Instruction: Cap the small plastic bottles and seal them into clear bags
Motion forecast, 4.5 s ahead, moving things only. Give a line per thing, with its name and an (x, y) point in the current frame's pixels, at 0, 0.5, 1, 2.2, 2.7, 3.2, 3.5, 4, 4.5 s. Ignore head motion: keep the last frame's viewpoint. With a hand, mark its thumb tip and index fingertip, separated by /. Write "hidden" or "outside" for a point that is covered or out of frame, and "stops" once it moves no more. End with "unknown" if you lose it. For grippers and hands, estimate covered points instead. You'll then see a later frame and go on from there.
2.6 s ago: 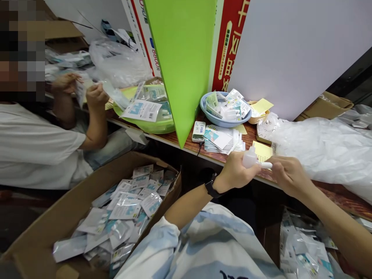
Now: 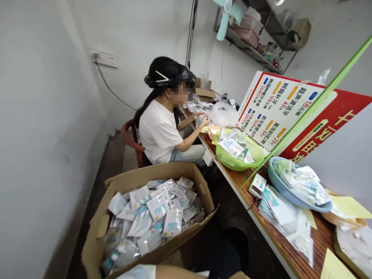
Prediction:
small white plastic bottles: hidden hidden outside (330, 252) (344, 259) (342, 260) (341, 260) (346, 265) (339, 256)

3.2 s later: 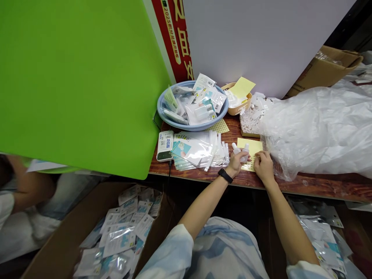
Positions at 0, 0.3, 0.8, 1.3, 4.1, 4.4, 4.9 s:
left hand: (249, 151)/(247, 152) (250, 152)/(247, 153) (242, 143)/(246, 151) (235, 143)/(242, 150) (239, 142)/(244, 144) (251, 150)/(250, 149) unknown
right hand: (257, 158)/(253, 158) (255, 158)/(254, 159) (255, 153)/(253, 155) (243, 155)/(239, 154) (257, 161)/(255, 152) (256, 159)/(256, 153) (255, 162)/(254, 156)

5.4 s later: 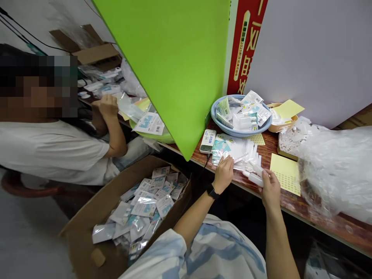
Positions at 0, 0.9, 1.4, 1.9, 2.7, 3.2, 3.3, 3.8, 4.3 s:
small white plastic bottles: (255, 177) hidden hidden (245, 152) hidden hidden hidden hidden hidden
clear bag with printed card: (232, 151) (245, 155) (249, 157) (250, 158) (269, 212) (262, 209) (262, 204) (254, 203) (267, 226)
left hand: (233, 162)/(238, 160) (249, 179)/(259, 168) (248, 166)/(257, 154) (273, 182)/(275, 172) (287, 208)/(284, 180) (284, 209)/(278, 189) (281, 204)/(277, 191) (261, 188)/(267, 185) (266, 215)/(282, 198)
right hand: (262, 169)/(260, 169) (261, 163)/(257, 161) unknown

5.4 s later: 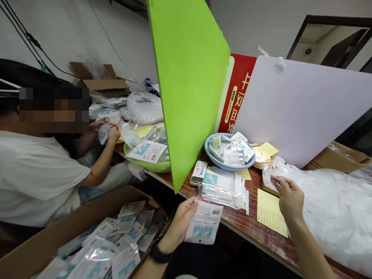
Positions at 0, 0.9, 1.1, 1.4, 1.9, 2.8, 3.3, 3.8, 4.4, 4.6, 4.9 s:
clear bag with printed card: (204, 222) (220, 172) (173, 216) (175, 236) outside hidden outside (257, 250) (247, 240) (244, 244) (248, 244)
left hand: (203, 201)/(204, 204) (195, 193)/(196, 198) (164, 199)/(173, 201) (166, 213)/(180, 211) outside unknown
right hand: (279, 176)/(277, 179) (259, 145)/(260, 146) unknown

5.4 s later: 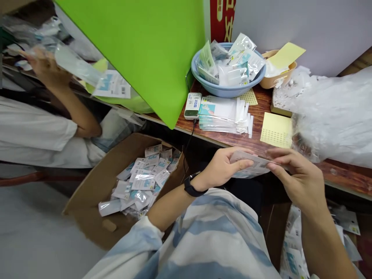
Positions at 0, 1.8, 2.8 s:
clear bag with printed card: (250, 164) (358, 157) hidden
left hand: (256, 162)/(256, 155) (340, 176)/(361, 151) (259, 181)/(265, 175)
right hand: (270, 164)/(272, 166) outside/(366, 170) unknown

